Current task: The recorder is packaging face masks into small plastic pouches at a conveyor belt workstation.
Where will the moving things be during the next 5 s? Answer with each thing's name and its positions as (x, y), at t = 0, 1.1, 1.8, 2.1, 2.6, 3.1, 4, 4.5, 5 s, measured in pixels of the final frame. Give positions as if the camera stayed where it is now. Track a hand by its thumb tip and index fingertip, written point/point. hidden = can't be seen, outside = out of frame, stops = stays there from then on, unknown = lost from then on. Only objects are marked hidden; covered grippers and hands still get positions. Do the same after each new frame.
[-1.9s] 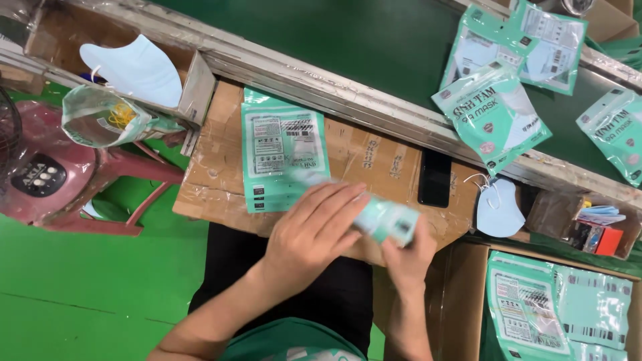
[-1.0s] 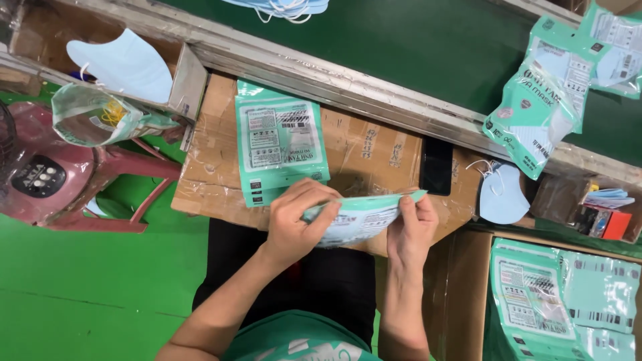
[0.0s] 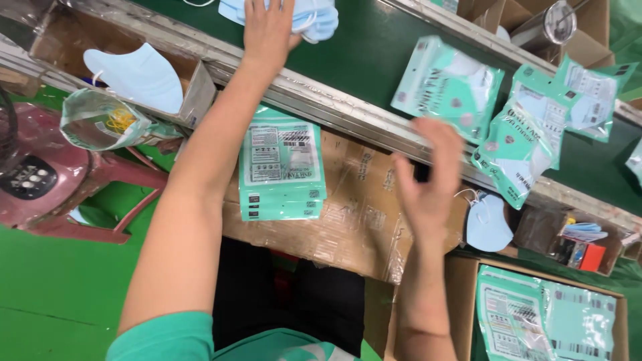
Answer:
green mask pouch: (448, 88) (515, 118) stops
stack of blue masks: (286, 15) (391, 221) (387, 225) (394, 220) (319, 207) (324, 208) hidden hidden hidden
green mask pouch: (282, 160) (282, 160) (282, 160) (282, 160) (286, 149) (300, 151) (350, 170) (252, 262) (332, 253)
left hand: (293, 38)/outside (375, 242)/(372, 192) (370, 240)/(371, 193) (366, 236)/(367, 203) (294, 191)/(298, 181) (316, 196)/(315, 190) (344, 227)/(347, 207) (317, 254)/(313, 238) (314, 242)/(304, 240)
right hand: (397, 156)/(417, 128) (370, 238)/(412, 201) (375, 239)/(414, 206) (407, 227)/(407, 217) (343, 198)/(346, 181) (339, 196)/(350, 191) (357, 195)/(351, 183) unknown

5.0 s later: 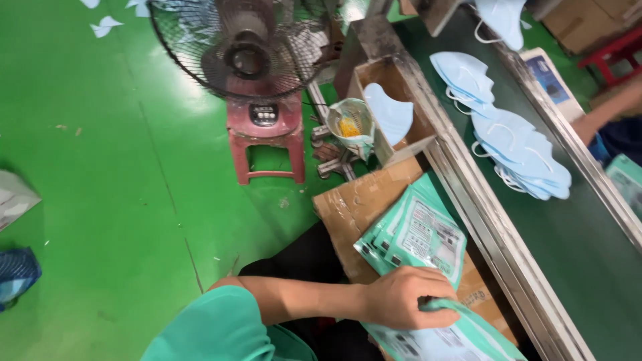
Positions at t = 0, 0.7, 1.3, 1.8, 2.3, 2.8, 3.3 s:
green mask pouch: (446, 336) (539, 333) outside stops
stack of blue masks: (522, 153) (522, 153) (539, 214) (487, 358) outside outside (488, 349)
left hand: (449, 314)/(438, 305) (491, 271)/(509, 245) (533, 237)/(550, 235) outside/(499, 321) outside/(485, 340) outside/(470, 328) (432, 269)/(441, 266)
right hand: (486, 349)/(487, 343) (556, 350)/(565, 359) (527, 346)/(567, 345) outside outside outside (506, 360)/(514, 349)

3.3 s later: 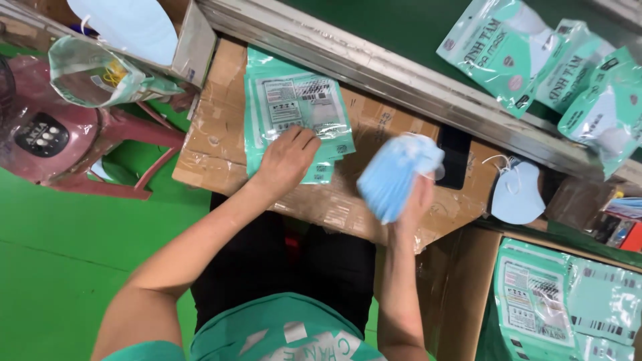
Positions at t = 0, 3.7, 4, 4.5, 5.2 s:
green mask pouch: (607, 110) (607, 110) (607, 110) (607, 110) outside
green mask pouch: (304, 113) (347, 212) (349, 208) (523, 31) (564, 63)
left hand: (310, 153)/(315, 145) (332, 205)/(328, 200) (340, 202)/(338, 194) (355, 204)/(350, 158) (377, 231)/(388, 196)
right hand: (420, 170)/(422, 154) (387, 206)/(387, 195) (354, 201)/(358, 197) (471, 107)/(544, 53) outside

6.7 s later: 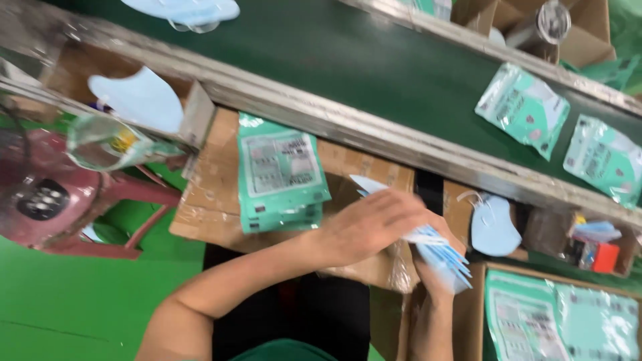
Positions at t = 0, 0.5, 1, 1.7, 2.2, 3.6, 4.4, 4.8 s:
stack of blue masks: (426, 241) (384, 229) (386, 228) (311, 209) (330, 217) hidden hidden hidden
green mask pouch: (282, 166) (282, 166) (282, 166) (274, 154) (308, 171) (327, 223) (353, 250) (346, 249)
left hand: (401, 235)/(430, 213) (371, 254)/(365, 196) (367, 235)/(364, 198) (286, 200)/(291, 187) (317, 223)/(319, 212) (350, 239)/(352, 219) (337, 235)/(333, 231) (333, 235)/(330, 230)
right hand: (404, 231)/(416, 208) (373, 239)/(416, 204) (390, 240)/(400, 218) (329, 205)/(329, 194) (337, 205)/(349, 203) (354, 244)/(362, 230) (386, 227)/(386, 223) (359, 233)/(362, 234)

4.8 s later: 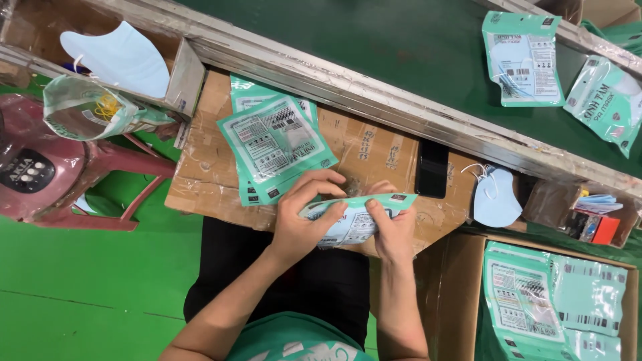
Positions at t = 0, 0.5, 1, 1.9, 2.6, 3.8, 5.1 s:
green mask pouch: (353, 219) (461, 73) (521, 101) stops
stack of empty green pouches: (276, 141) (276, 144) (277, 146) (280, 147) (277, 143) (291, 128) (269, 140)
left hand: (341, 203)/(338, 198) (256, 164)/(233, 135) (243, 143)/(222, 113) (241, 111)/(223, 91) (232, 109)/(224, 93) (227, 127)/(228, 112) (274, 34)/outside
right hand: (367, 202)/(370, 203) (434, 124)/(474, 93) (309, 178)/(327, 146) (315, 122)/(327, 107) (313, 127)/(322, 112) (313, 168)/(323, 138) (356, 155)/(339, 141)

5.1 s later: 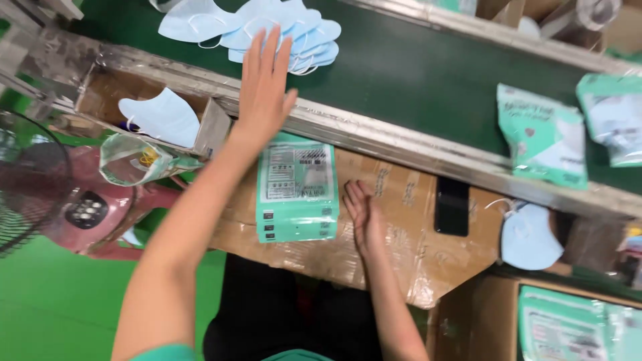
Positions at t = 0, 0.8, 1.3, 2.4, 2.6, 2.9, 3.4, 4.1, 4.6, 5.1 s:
stack of blue masks: (284, 36) (377, 244) (388, 251) (308, 232) (312, 230) (316, 231) (334, 242) (348, 224) (360, 238) (336, 244)
green mask pouch: (297, 183) (297, 183) (297, 183) (305, 169) (302, 171) (299, 175) (322, 177) (284, 180) (326, 207) (320, 238)
left hand: (292, 94)/(287, 40) (379, 263)/(372, 198) (386, 262)/(379, 208) (315, 212)/(320, 198) (314, 215)/(320, 198) (315, 211)/(322, 196) (336, 218)/(333, 214) (318, 215)/(311, 202) (319, 250)/(326, 241) (285, 218)/(291, 211)
right hand: (373, 194)/(357, 182) (395, 250)/(434, 217) (388, 257)/(431, 226) (341, 215)/(340, 198) (343, 212)/(343, 200) (345, 214)/(345, 204) (358, 219)/(372, 218) (344, 238)/(339, 228) (371, 255)/(386, 236) (387, 249)/(389, 246)

